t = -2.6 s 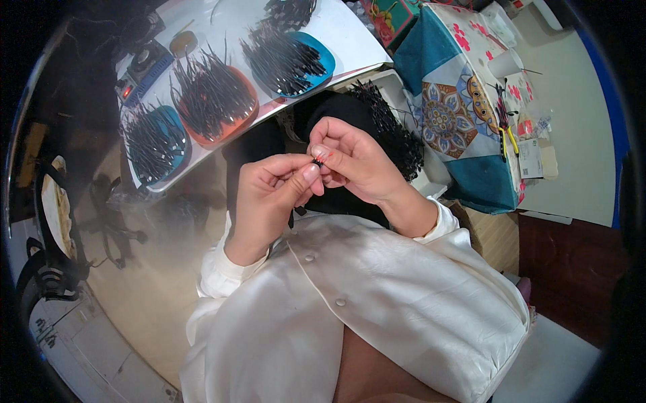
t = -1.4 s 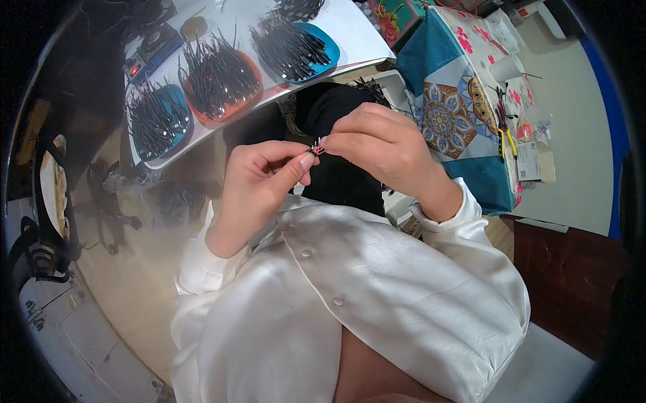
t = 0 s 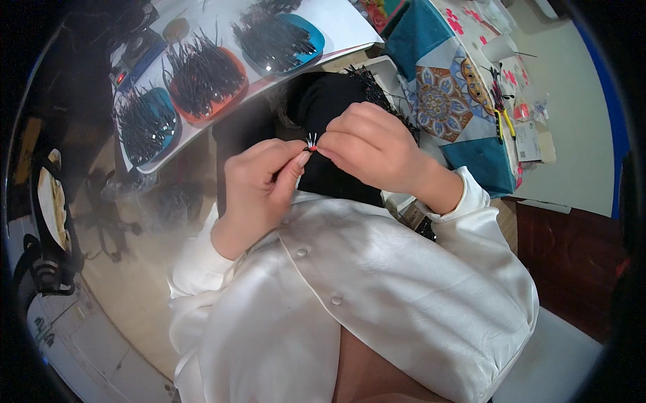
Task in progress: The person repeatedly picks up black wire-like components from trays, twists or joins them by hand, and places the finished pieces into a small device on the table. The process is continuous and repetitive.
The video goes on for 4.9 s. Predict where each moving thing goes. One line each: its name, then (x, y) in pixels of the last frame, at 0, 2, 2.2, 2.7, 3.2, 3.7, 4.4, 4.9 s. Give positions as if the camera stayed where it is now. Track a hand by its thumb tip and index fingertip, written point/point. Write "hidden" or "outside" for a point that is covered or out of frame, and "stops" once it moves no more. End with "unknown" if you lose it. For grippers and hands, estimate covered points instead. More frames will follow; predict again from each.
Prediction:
black multi-lead cable bundle: (308, 150) (298, 187) (295, 183) (298, 181) (311, 182) (303, 181) (291, 186) (178, 125)
left hand: (300, 160)/(305, 148) (285, 178)/(295, 171) (280, 173)/(292, 172) (285, 175)/(297, 173) (302, 180)/(307, 175) (294, 178)/(306, 169) (290, 186)/(290, 179) (167, 109)/(169, 102)
right hand: (328, 155)/(328, 141) (322, 138)/(323, 131) (321, 158)/(318, 135) (324, 176)/(316, 163) (326, 178)/(323, 181) (329, 176)/(324, 164) (321, 192)/(313, 168) (282, 131)/(275, 94)

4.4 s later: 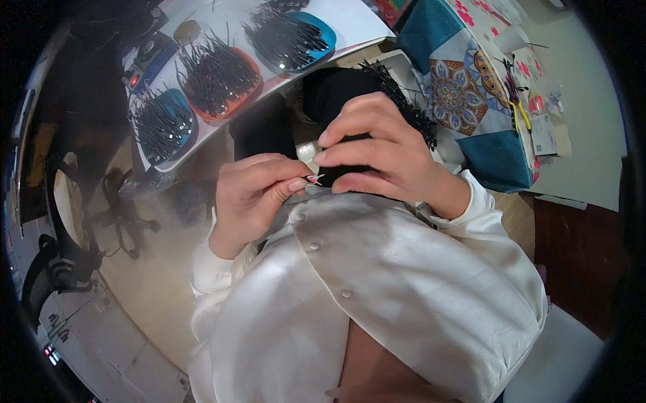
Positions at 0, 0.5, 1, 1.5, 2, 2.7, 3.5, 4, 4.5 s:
black multi-lead cable bundle: (307, 181) (194, 124) (174, 51) (172, 57) (143, 58) (133, 77) (129, 67) (356, 75) (434, 78)
left hand: (306, 181)/(306, 174) (182, 109)/(184, 103) (172, 37)/(174, 35) (174, 38)/(175, 38) (150, 38)/(150, 38) (136, 62)/(136, 62) (129, 49)/(130, 42) outside (237, 161)/(241, 153)
right hand: (337, 186)/(328, 163) (297, 127)/(288, 92) (288, 126)/(271, 112) (288, 122)/(273, 105) (293, 122)/(279, 112) (291, 130)/(282, 125) (295, 128)/(288, 124) (323, 127)/(314, 103) (431, 83)/(432, 90)

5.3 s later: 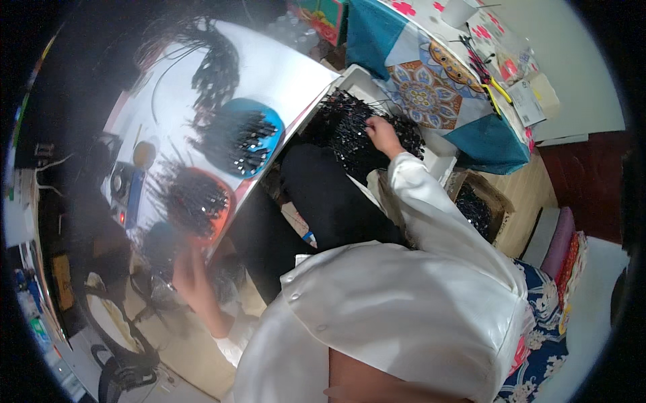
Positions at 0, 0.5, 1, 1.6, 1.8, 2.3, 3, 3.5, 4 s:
black multi-lead cable bundle: (371, 118) (343, 101) (388, 97) (371, 107) hidden hidden hidden hidden hidden
short black connector cable: hidden hidden hidden hidden hidden hidden (174, 254) (204, 230) (212, 220)
short black connector cable: hidden hidden hidden hidden hidden hidden (208, 221) (215, 233) (220, 225)
left hand: (194, 251)/(197, 249) (214, 257)/(218, 258) (225, 251)/(228, 249) (189, 272)/(189, 269) (167, 265)/(166, 265) (166, 238)/(166, 247) (176, 254)/(172, 245) (199, 225)/(203, 219) (200, 211)/(211, 200)
right hand: (366, 128)/(367, 122) (346, 106)/(345, 101) (392, 100)/(391, 98) (359, 111)/(362, 108) (363, 105)/(360, 107) (205, 205)/(210, 199) (196, 218)/(207, 213) (217, 231)/(218, 222) (238, 130)/(246, 124)

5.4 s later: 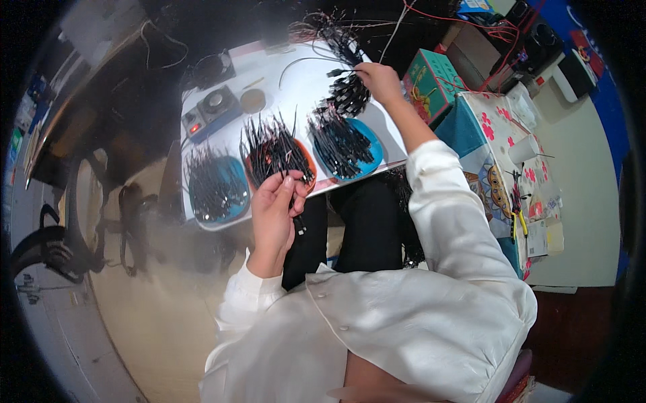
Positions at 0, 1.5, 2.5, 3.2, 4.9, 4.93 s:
short black connector cable: (290, 191) (328, 241) (325, 279) (341, 312) (340, 290) (340, 288)
short black connector cable: (294, 199) (332, 242) (333, 278) (347, 314) (344, 292) (343, 291)
short black connector cable: (345, 71) (373, 216) (373, 255) (374, 282) (381, 271) (381, 271)
long black USB cable: (353, 60) (341, 233) (348, 280) (351, 305) (349, 297) (348, 297)
left hand: (289, 177)/(300, 174) (334, 244)/(342, 232) (329, 269)/(345, 269) (339, 307)/(357, 308) (343, 296)/(346, 280) (343, 295)/(345, 279)
right hand: (359, 75)/(357, 72) (357, 227)/(354, 221) (353, 262)/(348, 258) (352, 299)/(346, 290) (350, 283)/(354, 278) (350, 283)/(354, 278)

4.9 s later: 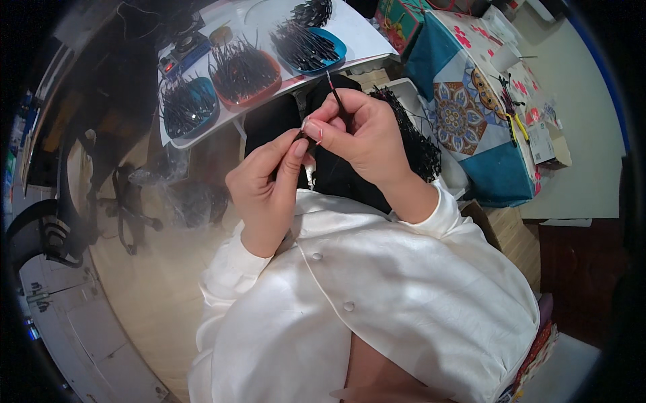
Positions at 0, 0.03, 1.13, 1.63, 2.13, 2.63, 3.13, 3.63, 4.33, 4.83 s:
short black connector cable: (299, 141) (298, 139) (302, 168) (309, 171) (301, 150) (310, 145) (313, 165) (321, 161) (319, 165) (324, 166)
short black connector cable: (304, 144) (303, 143) (303, 170) (311, 172) (305, 151) (314, 147) (315, 166) (323, 162) (321, 166) (326, 167)
short black connector cable: (342, 111) (342, 111) (337, 115) (347, 117) (362, 118) (361, 116) (344, 121) (357, 118) (348, 123) (337, 129)
long black USB cable: (311, 151) (310, 151) (306, 144) (314, 149) (304, 156) (313, 151) (316, 162) (330, 159) (336, 164) (328, 167)
left hand: (301, 145)/(305, 131) (301, 144)/(304, 130) (298, 151)/(318, 160) (306, 157)/(324, 166) (295, 141)/(313, 142) (305, 142)/(319, 141) (305, 146)/(323, 157) (316, 151)/(330, 155) (311, 159)/(331, 161) (327, 175)/(332, 156)
right hand: (307, 129)/(313, 126) (308, 128)/(313, 126) (313, 142)/(314, 134) (325, 137)/(314, 131) (325, 135)/(321, 125) (325, 132)/(333, 130) (326, 140)/(316, 136) (329, 138)/(325, 136) (329, 140)/(318, 138) (332, 143)/(329, 151)

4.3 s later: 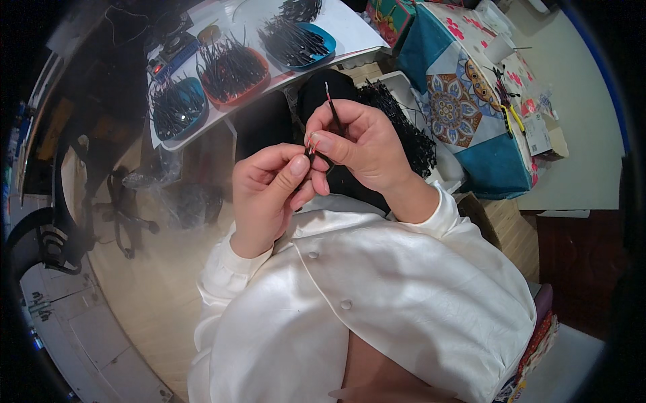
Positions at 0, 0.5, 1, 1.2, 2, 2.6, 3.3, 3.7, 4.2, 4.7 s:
short black connector cable: (308, 163) (313, 164) (310, 155) (311, 157) (299, 128) (304, 133) (304, 144) (319, 159) (319, 157) (317, 154)
short black connector cable: (310, 164) (315, 165) (312, 156) (313, 158) (303, 128) (308, 133) (307, 144) (322, 161) (321, 158) (319, 155)
short black connector cable: (336, 119) (325, 125) (330, 122) (327, 125) (306, 130) (310, 134) (310, 144) (325, 161) (324, 159) (322, 156)
long black USB cable: (325, 161) (318, 165) (314, 156) (315, 158) (305, 135) (309, 138) (309, 148) (323, 163) (322, 160) (320, 158)
left hand: (299, 158)/(320, 158) (316, 173)/(321, 153) (309, 160)/(325, 163) (309, 160)/(326, 168) (298, 131)/(316, 121) (305, 136)/(319, 133) (300, 147)/(318, 147) (318, 165)/(332, 164) (315, 163)/(332, 169) (311, 159)/(331, 165)
right hand: (317, 138)/(306, 135) (320, 140)/(318, 148) (316, 140)/(311, 141) (318, 144)/(311, 147) (310, 148)/(303, 168) (319, 132)/(319, 125) (325, 129)/(309, 127) (334, 139)/(327, 146) (328, 136)/(322, 142) (333, 138)/(319, 132)

